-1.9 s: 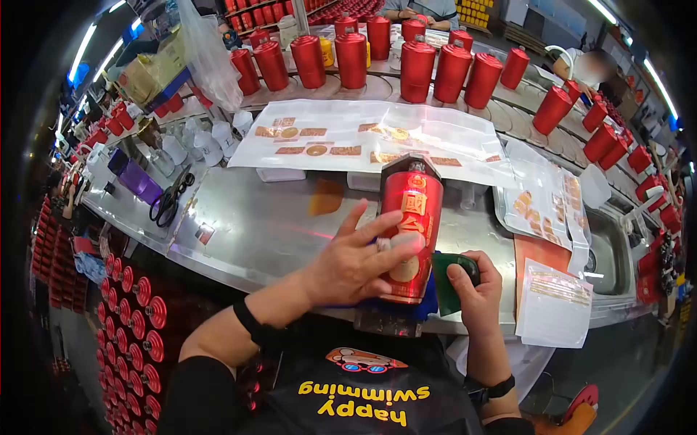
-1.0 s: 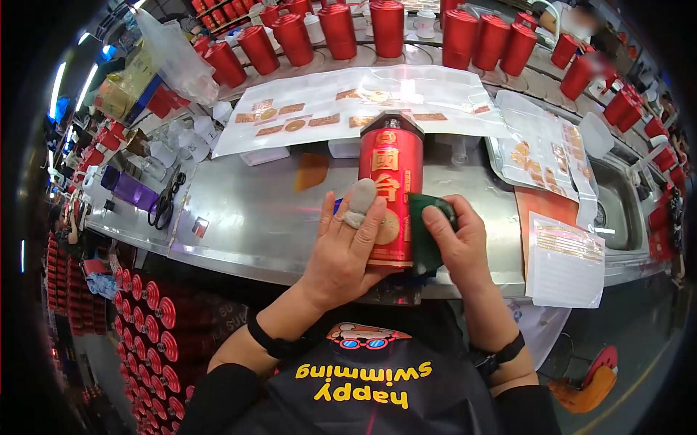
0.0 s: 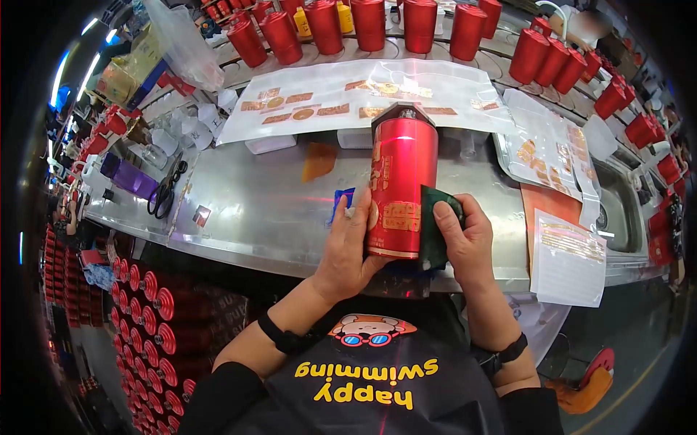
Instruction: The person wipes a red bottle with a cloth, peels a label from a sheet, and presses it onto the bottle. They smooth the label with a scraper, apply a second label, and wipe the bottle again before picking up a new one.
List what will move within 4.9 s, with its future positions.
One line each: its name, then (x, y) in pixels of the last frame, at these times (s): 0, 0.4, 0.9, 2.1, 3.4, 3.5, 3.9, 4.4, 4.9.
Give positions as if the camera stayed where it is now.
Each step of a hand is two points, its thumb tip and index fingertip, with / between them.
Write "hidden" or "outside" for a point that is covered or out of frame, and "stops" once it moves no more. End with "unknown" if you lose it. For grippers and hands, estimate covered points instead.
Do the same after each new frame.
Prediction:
dark green scraper: (438, 225) (460, 230) (494, 238) hidden hidden hidden hidden hidden (447, 159)
small gold square-seal label: hidden hidden hidden hidden (499, 126) (493, 140) (459, 167) (408, 166) (409, 170)
left hand: (398, 256)/(363, 189) (394, 268)/(398, 234) (395, 252)/(414, 228) (394, 254)/(371, 199) (407, 255)/(413, 205) (398, 260)/(381, 196) (401, 260)/(369, 191) (401, 174)/(369, 133) (403, 155)/(373, 125)
right hand: (437, 203)/(437, 210) (462, 212)/(462, 215) (504, 217)/(499, 206) (591, 171)/(594, 179) (516, 121)/(522, 118) (512, 138)/(518, 133) (480, 164)/(486, 155) (416, 154)/(419, 142) (417, 160)/(432, 155)

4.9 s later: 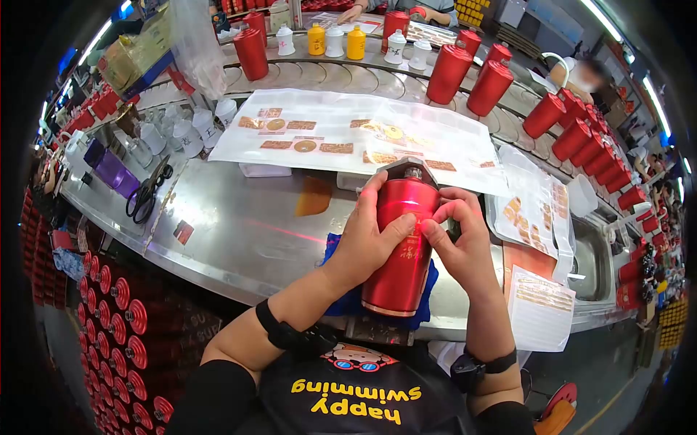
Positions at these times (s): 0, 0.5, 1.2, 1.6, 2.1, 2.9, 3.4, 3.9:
dark green scraper: (451, 228) (449, 225) (448, 225) (447, 230) (450, 220) (459, 249) (426, 295) (422, 293)
left hand: (409, 218)/(381, 177) (416, 221)/(384, 175) (411, 217)/(385, 176) (419, 234)/(383, 178) (406, 204)/(387, 175) (407, 229)/(381, 180) stops
right hand: (423, 225)/(436, 221) (420, 222)/(434, 219) (420, 221)/(434, 217) (419, 229)/(435, 220) (424, 210)/(433, 212) (460, 232)/(463, 212) (434, 273)/(430, 255) (429, 271)/(426, 256)

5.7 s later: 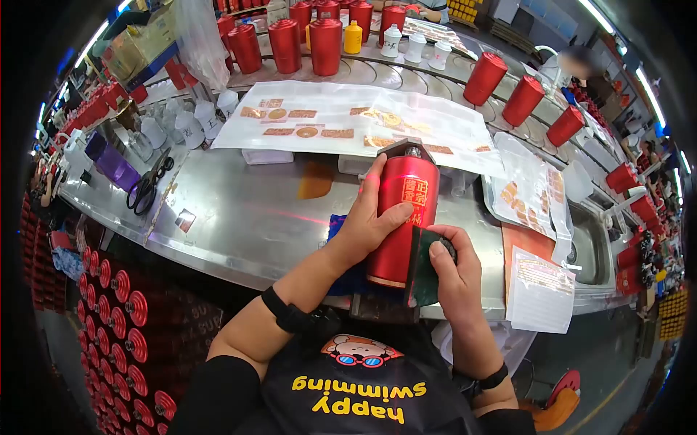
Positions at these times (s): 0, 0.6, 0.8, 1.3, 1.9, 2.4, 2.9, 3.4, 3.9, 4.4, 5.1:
red bottle with gold lettering: (403, 219) (402, 219) (403, 219) (401, 219) (404, 220) (403, 220) (404, 220) (404, 217) (405, 220) (404, 217) (399, 234)
dark green scraper: hidden (426, 265) (426, 265) (437, 259) hidden hidden (426, 189) (411, 256) (449, 165) (405, 266) hidden
left hand: (411, 206)/(382, 158) (419, 211)/(379, 158) (418, 213)/(379, 160) (403, 178)/(384, 154) (406, 183)/(386, 155) (416, 185)/(390, 151) (404, 291)/(390, 220) (399, 285)/(378, 216) (399, 287)/(382, 217) (395, 287)/(379, 216) (412, 160)/(420, 173)

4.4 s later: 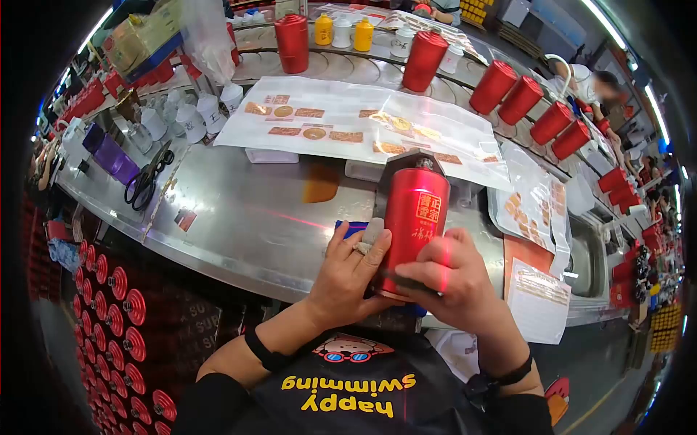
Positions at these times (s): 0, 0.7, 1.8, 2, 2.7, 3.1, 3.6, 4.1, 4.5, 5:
red bottle with gold lettering: (413, 231) (407, 247) (175, 367) (178, 364) (161, 363) (161, 363) (161, 363) hidden hidden hidden
red bottle: (424, 61) (424, 61) hidden hidden (424, 235) (386, 231) (394, 239) (414, 237) (404, 236) (398, 239)
left hand: (400, 300)/(390, 231) (424, 173)/(430, 185) (155, 359)/(144, 359) (162, 358)/(152, 363) (404, 229)/(426, 180) (386, 196)/(395, 208) (399, 205)/(400, 215) (424, 264)/(392, 190) (395, 297)/(383, 224) (402, 286)/(394, 231)
right hand: (411, 272)/(407, 258) (489, 63)/(498, 64) (498, 120)/(499, 117) (525, 76)/(521, 73) (481, 141)/(455, 144) (432, 188)/(418, 178) (440, 198)/(426, 185) (448, 214)/(443, 199) (513, 215)/(511, 195) (519, 187)/(512, 175)

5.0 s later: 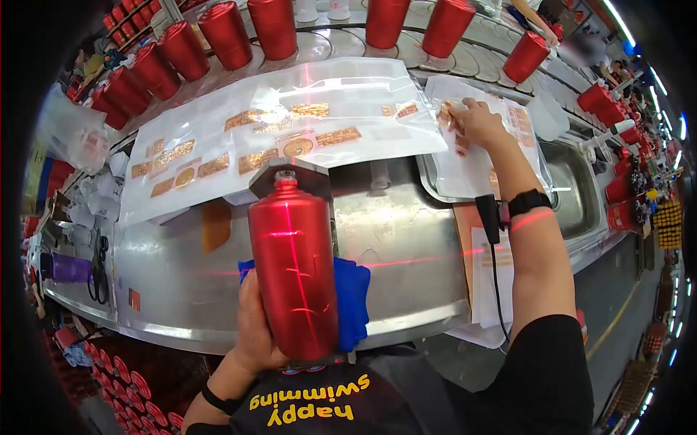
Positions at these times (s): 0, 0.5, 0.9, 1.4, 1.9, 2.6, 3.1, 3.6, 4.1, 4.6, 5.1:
red bottle: (294, 272) (294, 277) (296, 276) (301, 271) (301, 271) (301, 271) (301, 271) (301, 271) (301, 271) (303, 265) (309, 260)
dark green scraper: hidden hidden hidden hidden hidden hidden (421, 283) (407, 227) (385, 150) (347, 191) (304, 239)
gold two-character label: hidden (447, 105) (450, 94) (439, 100) (406, 126) (351, 123) (335, 125) (314, 157) (326, 186) (364, 105) (298, 277)
gold label on clear film: hidden (459, 126) (456, 112) (456, 133) (392, 194) (369, 207) (377, 200) (444, 158) hidden hidden hidden
left hand: (311, 328)/(277, 273) (313, 325)/(279, 267) (316, 329)/(281, 268) (270, 242)/(254, 158) (396, 157)/(384, 147) (334, 131)/(334, 130) (317, 143)/(317, 138) (285, 152)/(299, 147) (300, 176)/(299, 164) (247, 275)/(229, 214) (237, 269)/(253, 214)
right hand: (463, 128)/(450, 115) (460, 87)/(464, 78) (463, 76)/(466, 72) (470, 83)/(477, 77) (411, 222)/(410, 180) (374, 244)/(377, 235) (385, 240)/(393, 248) (449, 157)/(449, 161) (326, 150)/(330, 135) (359, 88)/(361, 82) (262, 237)/(269, 214)

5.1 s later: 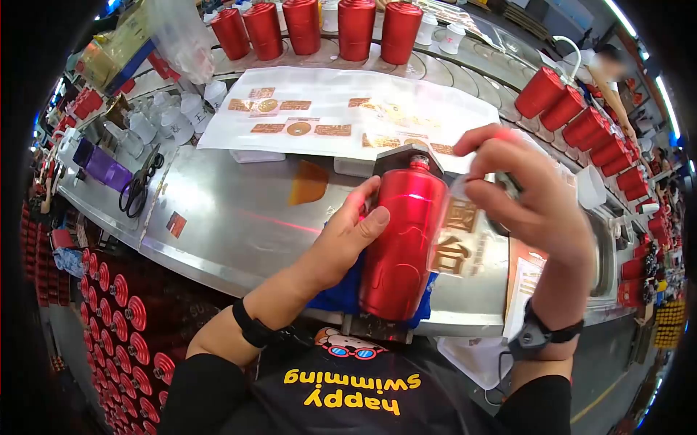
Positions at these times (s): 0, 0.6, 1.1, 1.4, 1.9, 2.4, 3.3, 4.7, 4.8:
dark green scraper: (503, 198) (457, 193) (454, 191) (456, 194) (455, 194) (476, 190) (457, 225) (459, 210) (459, 210)
gold two-character label: (455, 233) (415, 225) (416, 226) (419, 228) stops
left hand: (391, 215)/(383, 183) (420, 253)/(382, 183) (413, 235)/(383, 180) (417, 241)/(388, 185) (415, 243)/(383, 182) (415, 216)/(382, 173) (419, 212)/(392, 164) (419, 199)/(413, 194) (418, 200)/(413, 195)
right hand: (470, 189)/(479, 177) (428, 195)/(436, 189) (424, 193)/(432, 184) (428, 197)/(436, 186) (424, 196)/(435, 189) (453, 183)/(455, 168) (437, 235)/(449, 186) (430, 208)/(435, 197) (430, 211)/(436, 201)

